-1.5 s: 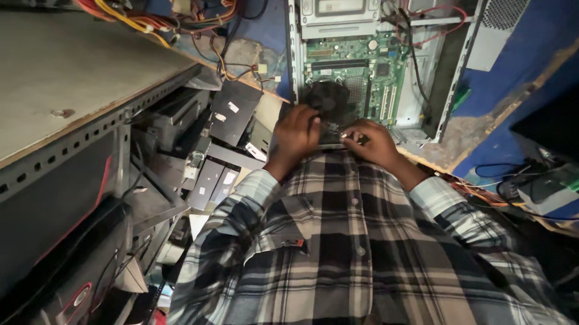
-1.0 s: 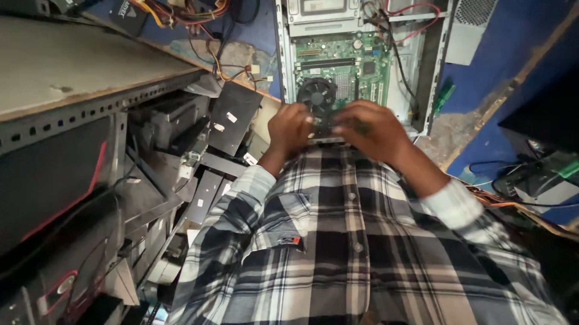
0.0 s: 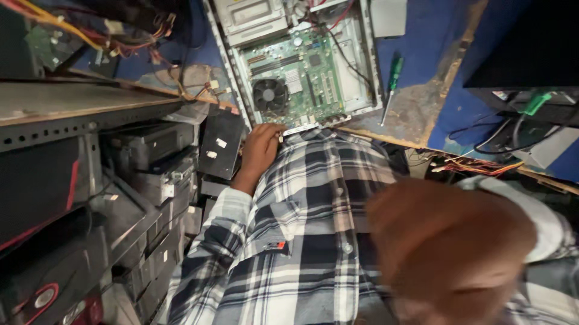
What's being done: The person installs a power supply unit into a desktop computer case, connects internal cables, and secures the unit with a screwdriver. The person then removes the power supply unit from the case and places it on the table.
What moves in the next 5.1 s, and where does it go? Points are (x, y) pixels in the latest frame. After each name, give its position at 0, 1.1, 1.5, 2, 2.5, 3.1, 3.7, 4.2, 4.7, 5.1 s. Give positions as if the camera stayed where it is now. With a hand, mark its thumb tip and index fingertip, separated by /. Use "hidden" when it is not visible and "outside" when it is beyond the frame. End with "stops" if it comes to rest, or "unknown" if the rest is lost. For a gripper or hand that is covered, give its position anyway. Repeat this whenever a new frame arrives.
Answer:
black internal cable: (344, 54) (344, 54) (344, 54) (344, 54) (334, 67) (335, 70) (318, 43) (315, 51) (293, 55) (275, 63)
left hand: (275, 134)/(282, 126) (322, 139)/(311, 123) (311, 133)/(308, 121) (300, 136)/(304, 129) (300, 141)/(305, 131) (303, 125)/(303, 118) (302, 117)/(303, 110) (299, 117)/(301, 110) (265, 72)/(269, 72) (249, 74)/(250, 73)
right hand: (443, 324)/(416, 307) (388, 138)/(391, 134) (363, 97)/(380, 100) (360, 112)/(379, 110) (341, 104)/(348, 94) (352, 51)/(351, 55) (308, 48)/(319, 73) (301, 62)/(315, 65) (290, 71)/(300, 77) (391, 102)/(389, 105)

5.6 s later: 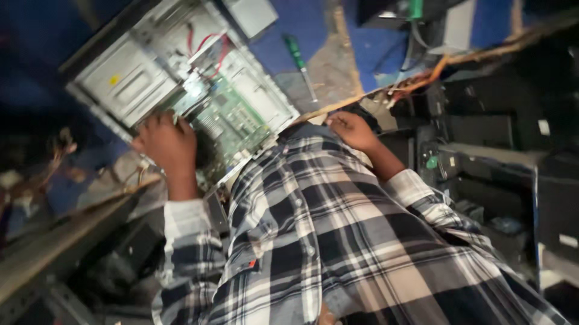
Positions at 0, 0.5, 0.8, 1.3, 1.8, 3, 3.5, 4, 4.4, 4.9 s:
grey power supply with yellow label and wires: (455, 25) (455, 25) (458, 17) (496, 55) (433, 101) (193, 131) (223, 101) (222, 77) (230, 84) (250, 88)
left hand: (184, 122)/(174, 117) (268, 124)/(265, 114) (273, 131)/(267, 121) (268, 134)/(262, 125) (314, 153)/(311, 128) (198, 131)/(171, 133) (222, 112)/(217, 110) (230, 132)/(216, 125) (233, 87)/(222, 79) (241, 80)/(235, 74)
right hand: (330, 122)/(329, 124) (438, 39)/(474, 32) (426, 28)/(476, 14) (500, 74)/(487, 64) (469, 146)/(469, 71) (286, 108)/(275, 94) (232, 95)/(215, 71) (236, 99)/(232, 50) (239, 111)/(238, 65) (299, 95)/(306, 71)

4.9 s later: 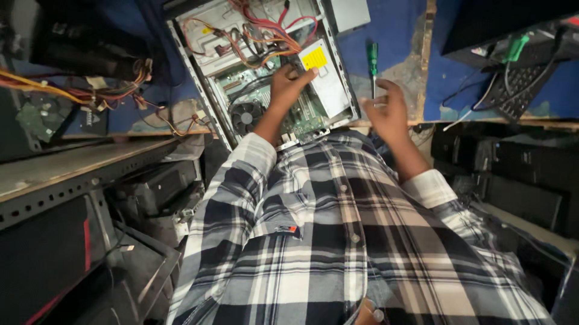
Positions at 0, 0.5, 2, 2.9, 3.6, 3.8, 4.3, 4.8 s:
grey power supply with yellow label and wires: (324, 79) (331, 88) (336, 91) (334, 85) stops
left hand: (316, 70)/(311, 64) (325, 78)/(316, 73) (329, 84)/(307, 56) (293, 36)/(296, 19) (284, 76)/(282, 55) (283, 100)/(274, 74) (264, 124)/(253, 111) (284, 126)/(277, 112)
right hand: (364, 102)/(379, 81) (372, 116)/(379, 99) (330, 81)/(323, 55) (329, 104)/(326, 49) (329, 106)/(325, 53) (323, 93)/(325, 53) (325, 79)/(330, 47) (355, 72)/(365, 50)

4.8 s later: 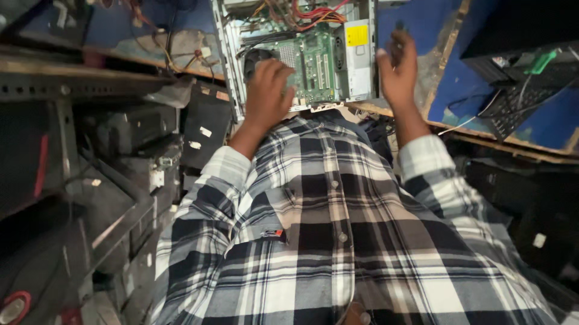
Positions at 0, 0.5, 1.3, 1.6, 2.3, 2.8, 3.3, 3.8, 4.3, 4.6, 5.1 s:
grey power supply with yellow label and wires: (356, 59) (354, 65) (368, 49) stops
green-handled screwdriver: (397, 50) (397, 50) (397, 50) (397, 50) (437, 134) (462, 136) (533, 123) outside (448, 175) (451, 179) (447, 174)
left hand: (295, 89)/(291, 71) (344, 108)/(355, 37) (337, 99)/(338, 47) (325, 117)/(329, 102) (361, 134)/(362, 133) (381, 125)/(383, 112) (350, 124)/(351, 116) (361, 128)/(362, 123) (372, 149)/(375, 148) (361, 158)/(366, 152) (354, 124)/(355, 114)
right hand: (380, 51)/(395, 30) (361, 101)/(360, 102) (367, 84)/(379, 81) (366, 81)/(371, 77) (390, 138)/(397, 128) (443, 135)/(445, 122) (541, 105)/(548, 98) (562, 94)/(559, 102) (402, 165)/(405, 155) (398, 171)/(404, 162) (401, 172)/(403, 156)

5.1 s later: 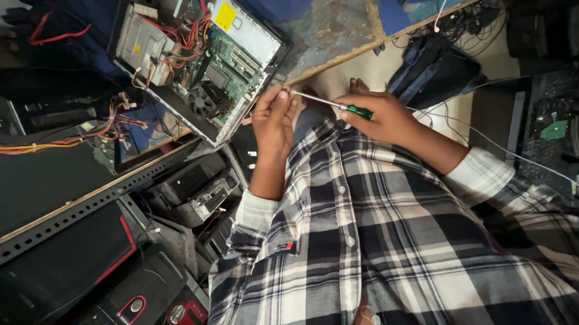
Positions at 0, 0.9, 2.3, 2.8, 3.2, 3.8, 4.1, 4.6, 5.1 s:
green-handled screwdriver: (344, 107) (334, 106) (309, 87) (311, 85) (311, 83) (313, 85) (312, 87) (314, 87) (317, 83)
left hand: (282, 97)/(279, 87) (292, 93)/(295, 89) (283, 75)/(280, 63) (262, 47)/(218, 8) (271, 61)/(221, 9) (273, 63)/(222, 7) (274, 62)/(223, 7) (276, 62)/(225, 8) (280, 61)/(232, 6)
right hand: (343, 117)/(337, 100) (332, 114)/(336, 119) (305, 95)/(312, 98) (306, 95)/(315, 93) (308, 91)/(314, 87) (311, 89)/(321, 92) (308, 98)/(322, 95) (310, 97)/(322, 97) (318, 86)/(327, 97)

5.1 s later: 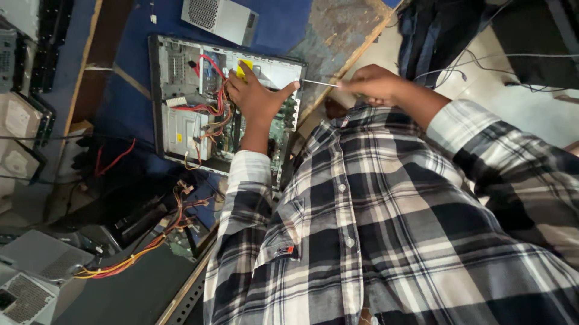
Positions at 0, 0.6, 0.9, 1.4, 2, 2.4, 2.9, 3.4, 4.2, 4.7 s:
green-handled screwdriver: (339, 86) (343, 86) (341, 87) (340, 84) (343, 89) (343, 88) (345, 75) (342, 89) stops
right hand: (342, 88)/(353, 95) (342, 95)/(354, 90) (340, 84)/(353, 99) (337, 85)/(352, 95) (337, 84)/(347, 101) (341, 91)/(355, 95) (347, 86)/(356, 76) (344, 98)/(354, 92) (337, 91)/(349, 96) (332, 96)/(351, 101)

